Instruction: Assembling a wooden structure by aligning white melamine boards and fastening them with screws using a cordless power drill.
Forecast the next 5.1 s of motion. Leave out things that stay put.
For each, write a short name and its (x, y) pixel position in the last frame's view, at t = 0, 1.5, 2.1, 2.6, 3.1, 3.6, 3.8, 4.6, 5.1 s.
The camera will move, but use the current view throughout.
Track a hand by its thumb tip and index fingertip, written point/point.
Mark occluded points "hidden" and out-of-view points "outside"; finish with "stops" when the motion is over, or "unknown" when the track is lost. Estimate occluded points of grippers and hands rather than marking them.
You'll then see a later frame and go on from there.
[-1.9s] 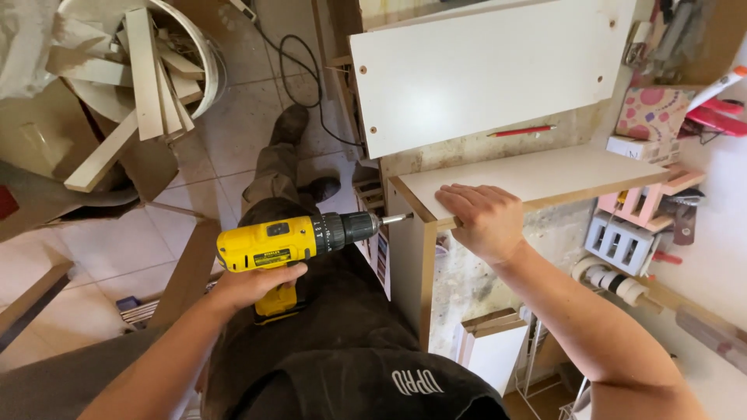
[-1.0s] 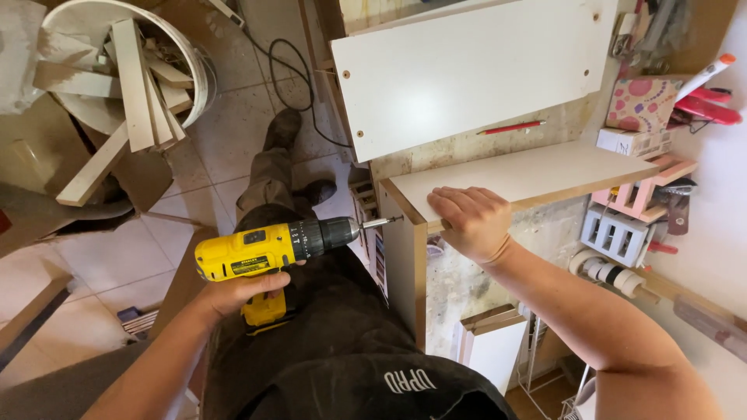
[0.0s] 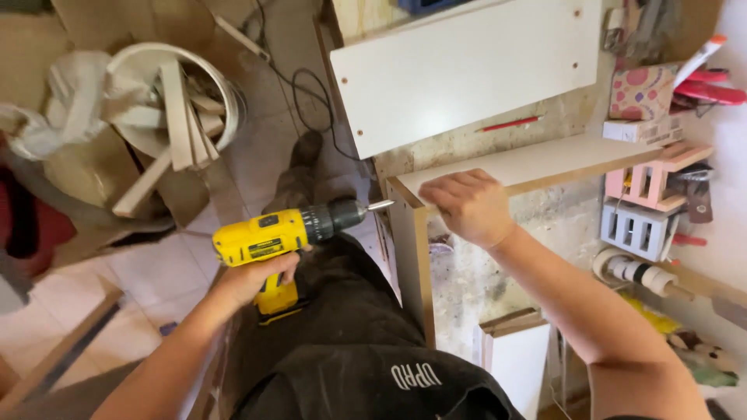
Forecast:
yellow cordless drill: (278, 236) outside outside stops
L-shaped white board assembly: (490, 177) (535, 167) (559, 164) (595, 211) outside (569, 363) (520, 319) (495, 357) (474, 293)
left hand: (298, 254)/(282, 282) outside outside (419, 217)/(453, 171) outside (535, 297)/(560, 297) (490, 263)/(509, 263) (458, 256)/(482, 266) (489, 213)/(498, 232)
right hand: (434, 192)/(424, 196) (433, 273)/(449, 256) (482, 156)/(472, 184) (529, 260)/(522, 262) outside (543, 394)/(519, 327) (499, 325)/(470, 272) (458, 374)/(475, 349) (445, 361)/(425, 329)

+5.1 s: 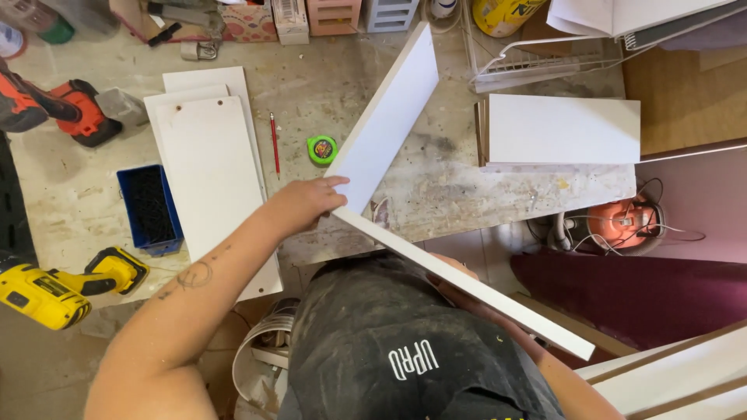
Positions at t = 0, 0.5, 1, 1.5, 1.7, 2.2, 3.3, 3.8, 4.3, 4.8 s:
L-shaped white board assembly: (391, 233) (370, 209) (348, 196) (344, 194) (335, 190) (312, 174) (285, 132) (280, 154) stops
white board with corner holes: (214, 181) (214, 181) (214, 181) (214, 181) (214, 181) (214, 181) (214, 181) (238, 198) (232, 221) (337, 187)
left hand: (325, 210)/(339, 207) (322, 184)/(328, 193) (311, 166)/(311, 175) (344, 168)/(321, 115) (301, 148)/(301, 121) (287, 125)/(297, 105) (202, 244)/(196, 240) (223, 298)/(216, 309) (197, 329)/(189, 306) (281, 346)/(262, 295)
right hand: (454, 262)/(439, 258) (418, 260)/(403, 246) (406, 268)/(386, 258) (433, 283)/(425, 253) (428, 286)/(419, 253) (381, 308)/(372, 269) (295, 242)/(312, 205) (290, 228)/(311, 209) (282, 252)/(281, 242) (314, 212)/(318, 159)

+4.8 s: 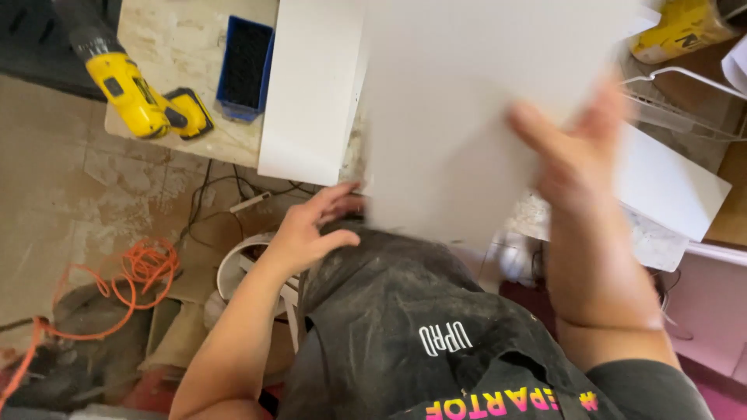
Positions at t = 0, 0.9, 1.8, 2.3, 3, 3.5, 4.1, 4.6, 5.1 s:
white board with corner holes: (484, 111) (500, 217) (467, 211) (482, 210) (541, 225) (468, 209) (452, 211) (461, 215) (402, 206)
worn reddish sandpaper piece: (443, 175) (443, 175) (443, 175) (443, 175) (429, 214) (299, 121) (293, 119) stops
left hand: (360, 239)/(357, 184) (378, 199)/(370, 189) (353, 190)/(355, 195) (385, 213)/(387, 221) (431, 229)/(424, 218) (304, 142)/(291, 135) (361, 192)/(365, 173) (366, 194)/(374, 175) (366, 195)/(372, 176)
right hand: (516, 106)/(550, 52) (498, 225)/(483, 218) (479, 227)/(459, 217) (487, 229)/(469, 216) (548, 236)/(546, 216) (468, 225)/(455, 208) (452, 221)/(451, 204) (460, 226)/(460, 211) (403, 209)/(384, 192)

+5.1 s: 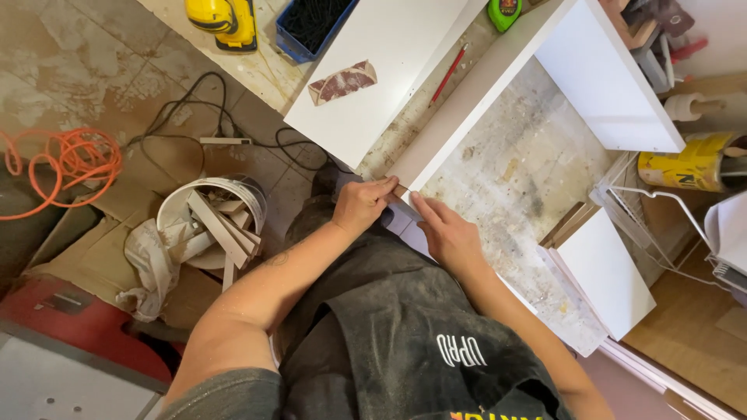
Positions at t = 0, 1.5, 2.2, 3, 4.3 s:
worn reddish sandpaper piece: (343, 83) (343, 83) (343, 83) (352, 77) (381, 201)
left hand: (383, 192)/(399, 176) (385, 182)/(388, 183) (391, 187)/(384, 191) (320, 102)/(328, 92) (375, 204)/(368, 189)

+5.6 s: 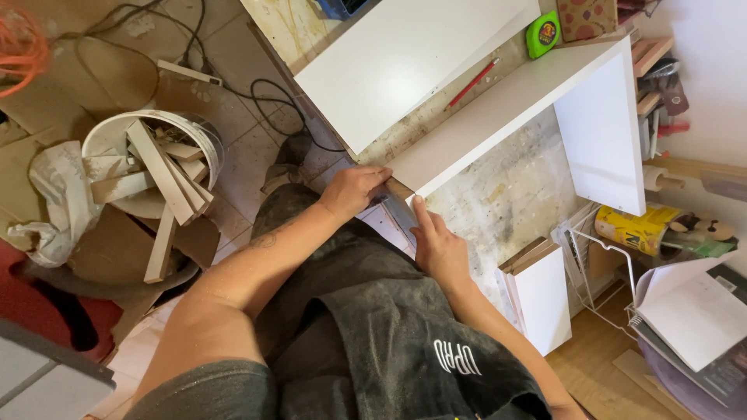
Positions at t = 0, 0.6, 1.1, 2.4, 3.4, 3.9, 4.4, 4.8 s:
white board with corner holes: (404, 219) (404, 217) (404, 217) (442, 253) (434, 257) (445, 259) stops
worn reddish sandpaper piece: (381, 190) (389, 218) (400, 226) hidden (448, 245) (448, 245) hidden hidden
left hand: (383, 182)/(393, 174) (386, 223)/(382, 219) (388, 220)/(377, 210) (382, 185)/(387, 174) (427, 274)/(409, 259) (377, 207)/(378, 189) (398, 196)/(409, 180) (395, 194)/(408, 177)
right hand: (414, 228)/(416, 199) (415, 228)/(415, 198) (417, 225)/(413, 197) (446, 276)/(469, 252) (458, 294)/(463, 280) (453, 280)/(465, 268) (438, 265)/(452, 254) (434, 264)/(447, 254)

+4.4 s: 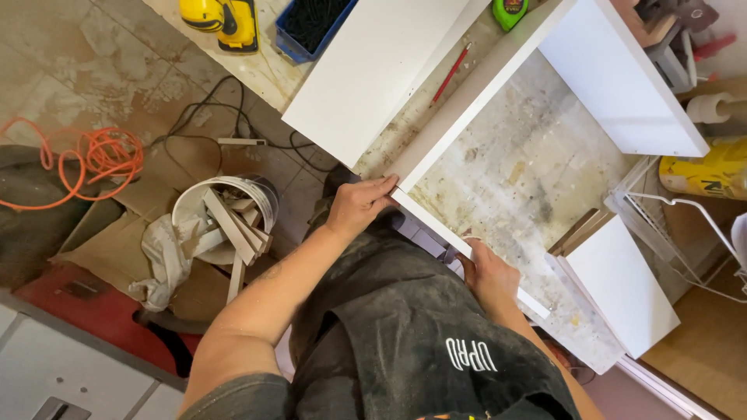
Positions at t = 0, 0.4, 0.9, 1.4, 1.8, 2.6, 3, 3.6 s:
white board with corner holes: (465, 247) (459, 249) (403, 224) (400, 221) stops
left hand: (392, 196)/(396, 178) (390, 195)/(395, 176) (382, 190)/(394, 175) (383, 187)/(387, 181) stops
right hand: (455, 255)/(467, 242) (451, 256)/(463, 243) (412, 220)/(410, 193) (410, 216)/(405, 195) stops

